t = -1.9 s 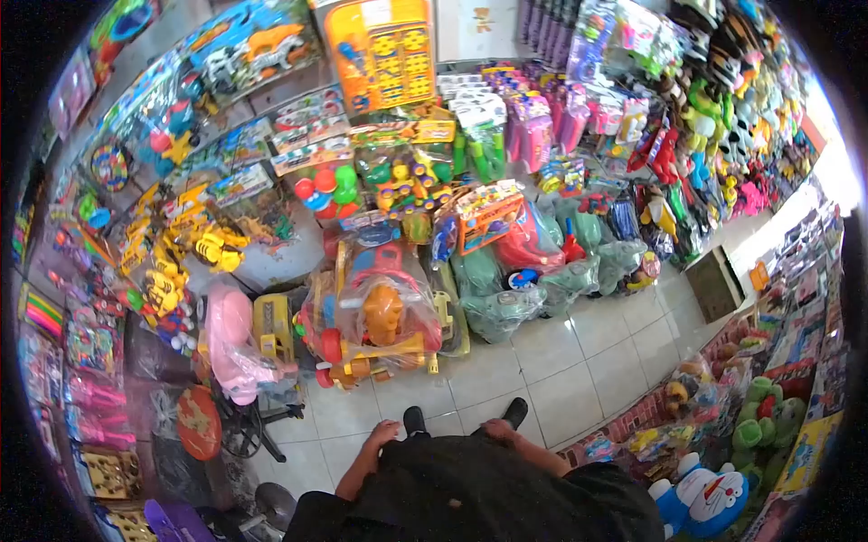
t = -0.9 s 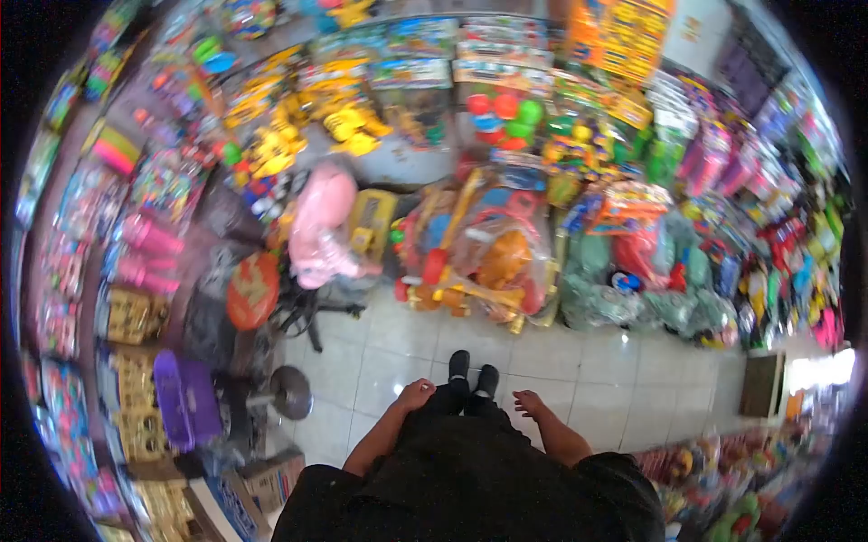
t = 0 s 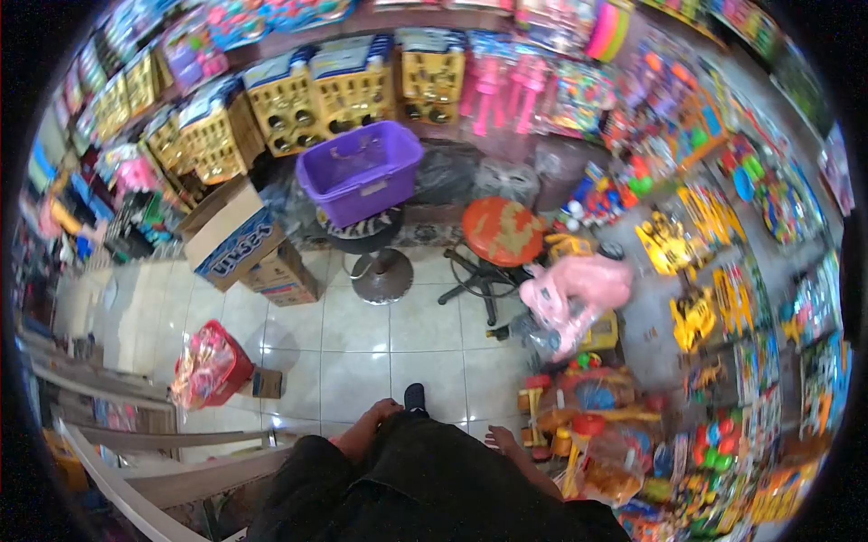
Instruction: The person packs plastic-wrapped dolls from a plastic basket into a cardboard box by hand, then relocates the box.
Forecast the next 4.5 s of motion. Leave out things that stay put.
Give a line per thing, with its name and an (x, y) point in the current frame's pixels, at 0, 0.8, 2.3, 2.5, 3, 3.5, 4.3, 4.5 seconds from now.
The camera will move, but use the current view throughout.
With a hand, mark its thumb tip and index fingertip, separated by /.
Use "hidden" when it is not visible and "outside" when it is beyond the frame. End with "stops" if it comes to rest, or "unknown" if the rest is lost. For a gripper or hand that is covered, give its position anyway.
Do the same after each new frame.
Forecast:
open cardboard box with blue print: (228, 233) (228, 233) (228, 233) (228, 233) (228, 233) (226, 229) (207, 230) (208, 254)
left hand: (405, 413)/(400, 410) (365, 401)/(368, 407) (281, 363)/(284, 371) (252, 337)/(257, 344) (197, 295)/(209, 303) (189, 261)/(201, 267) (186, 266)/(181, 272) (185, 292)/(171, 294)
right hand: (489, 427)/(488, 429) (419, 317)/(424, 323) (317, 283)/(323, 285) (287, 261)/(288, 262) (287, 211)/(295, 222) (251, 189)/(249, 206) (221, 176)/(223, 190) (223, 200)/(225, 214)

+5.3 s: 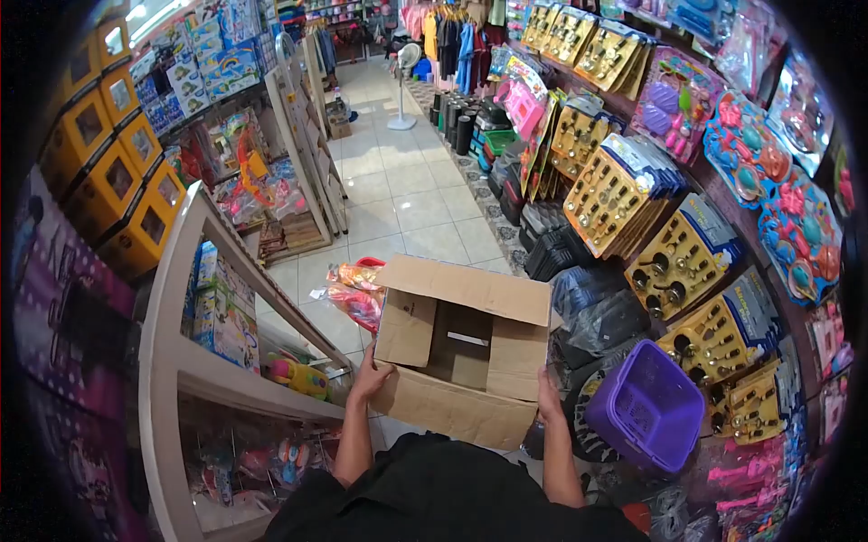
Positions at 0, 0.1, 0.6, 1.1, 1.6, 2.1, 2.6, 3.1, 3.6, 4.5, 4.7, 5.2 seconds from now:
open cardboard box with blue print: (464, 350) (463, 363) (452, 452) (441, 497) outside outside outside outside outside outside outside outside
left hand: (393, 366)/(381, 339) (392, 383)/(380, 358) (376, 473)/(364, 450) (362, 497)/(357, 484) (379, 532)/(380, 524) outside outside outside (663, 517)/(652, 513) outside outside/(637, 540) (683, 526)/(695, 514)
right hand: (545, 365)/(536, 362) (547, 387)/(537, 382) (536, 481)/(527, 472) outside/(512, 534) outside outside outside outside outside outside outside outside

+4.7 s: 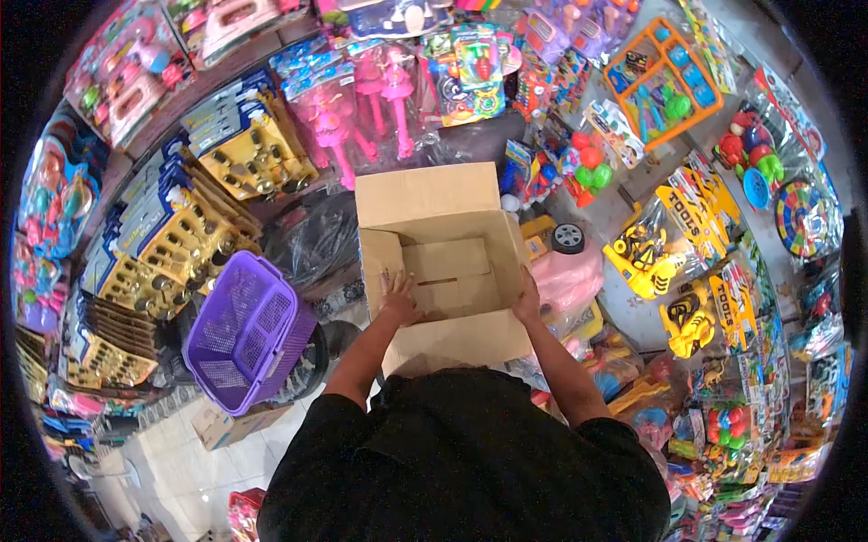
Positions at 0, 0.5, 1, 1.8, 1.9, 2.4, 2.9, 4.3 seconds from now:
open cardboard box with blue print: (442, 267) (443, 265) (445, 266) (440, 268) (439, 267) (436, 273) (421, 253) (421, 253)
left hand: (425, 311)/(416, 299) (365, 288)/(347, 271) (378, 308)/(375, 304) (360, 311)/(360, 308) (358, 312)/(354, 310) (365, 308)/(363, 306) (354, 364)/(356, 366) (369, 499)/(372, 499)
right hand: (515, 289)/(525, 266) (532, 290)/(536, 277) (524, 291)/(528, 279) (522, 298)/(525, 282) (523, 298)/(526, 282) (512, 295)/(516, 286) (533, 356)/(529, 354) (393, 425)/(396, 422)

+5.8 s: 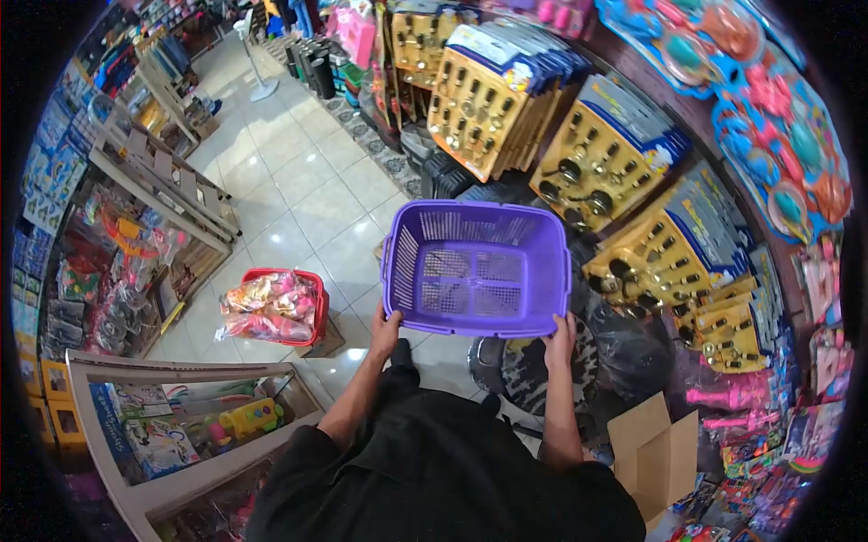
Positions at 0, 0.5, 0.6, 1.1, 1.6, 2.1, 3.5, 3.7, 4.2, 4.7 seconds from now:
purple plastic basket: (476, 268) (431, 250) stops
red plastic basket: (281, 308) (281, 308) (281, 308) (281, 308) (281, 308) (281, 308) (316, 335) (320, 340) (327, 365) (390, 425)
left hand: (399, 315)/(397, 298) (366, 273)/(362, 262) (352, 268)/(349, 267) (363, 430)/(366, 437) (316, 425)/(318, 430) (278, 359)/(283, 362) (306, 369)/(305, 373) (311, 374)/(312, 374) (313, 398)/(314, 398) (352, 453)/(350, 439)
right hand: (557, 315)/(559, 307) (489, 283)/(493, 280) (490, 284)/(495, 281) (440, 346)/(441, 354) (411, 361)/(417, 361) (335, 334)/(340, 331) (356, 351)/(363, 344) (357, 355)/(361, 348) (367, 383)/(367, 376) (436, 479)/(438, 476)

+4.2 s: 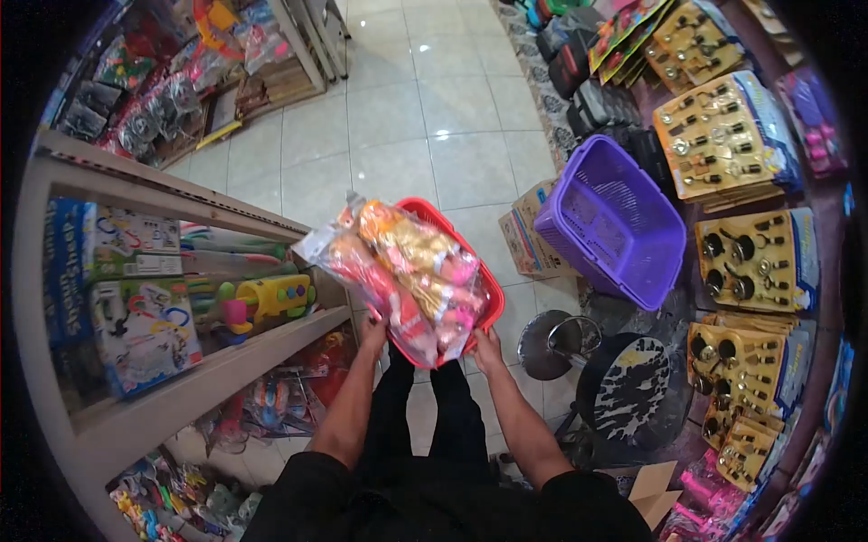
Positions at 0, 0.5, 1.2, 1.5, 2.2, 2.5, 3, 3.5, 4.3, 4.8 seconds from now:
red plastic basket: (427, 282) (499, 399) (641, 451) (675, 436) (678, 411) stops
wrapped doll in red dress: (380, 289) (380, 289) (380, 289) (380, 289) (380, 289) (380, 289) (715, 378) (726, 380) (733, 400) (676, 522)
wrapped doll in gold dress: (419, 247) (419, 247) (419, 247) (419, 247) (419, 247) (419, 247) (724, 415) (735, 433) (712, 484) outside
left hand: (386, 312)/(383, 311) (444, 421)/(449, 402) (616, 457)/(628, 446) (662, 433)/(666, 426) (690, 379)/(685, 373) (686, 367)/(690, 354) (712, 393)/(720, 365) (714, 410)/(731, 375) (734, 406)/(746, 384) (671, 533)/(688, 510)
right hand: (475, 329)/(475, 320) (509, 471)/(511, 468) (597, 513)/(600, 509) (635, 495)/(635, 489) (650, 497)/(649, 494) (710, 481)/(711, 479) (702, 433)/(711, 437) (711, 464)/(711, 458) (678, 520)/(680, 510) outside

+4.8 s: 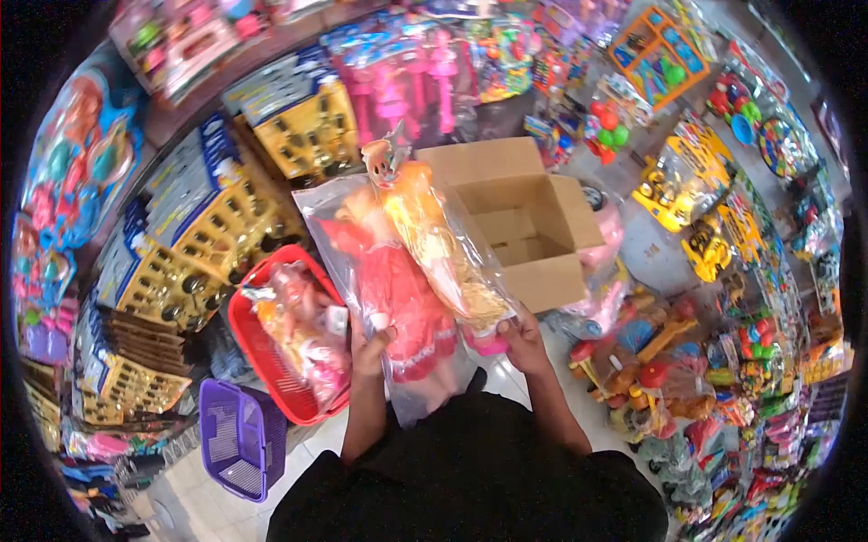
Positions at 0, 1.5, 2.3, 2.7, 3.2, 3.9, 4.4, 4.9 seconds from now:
wrapped doll in red dress: (389, 291) (490, 208) (479, 220) stops
wrapped doll in gold dress: (442, 251) (563, 182) (492, 202) (481, 254) stops
left hand: (390, 334)/(362, 293) (495, 224)/(508, 197) (497, 258)/(488, 255) (487, 264)/(480, 259) (491, 262)/(485, 259) (457, 310)/(439, 292) (438, 456)/(435, 446) (410, 449)/(414, 441)
right hand: (499, 329)/(498, 298) (579, 220)/(584, 200) (538, 214)/(521, 200) (519, 260)/(501, 252) (510, 257)/(504, 252) (488, 284)/(486, 278) (459, 388)/(464, 381) (391, 363)/(389, 367)

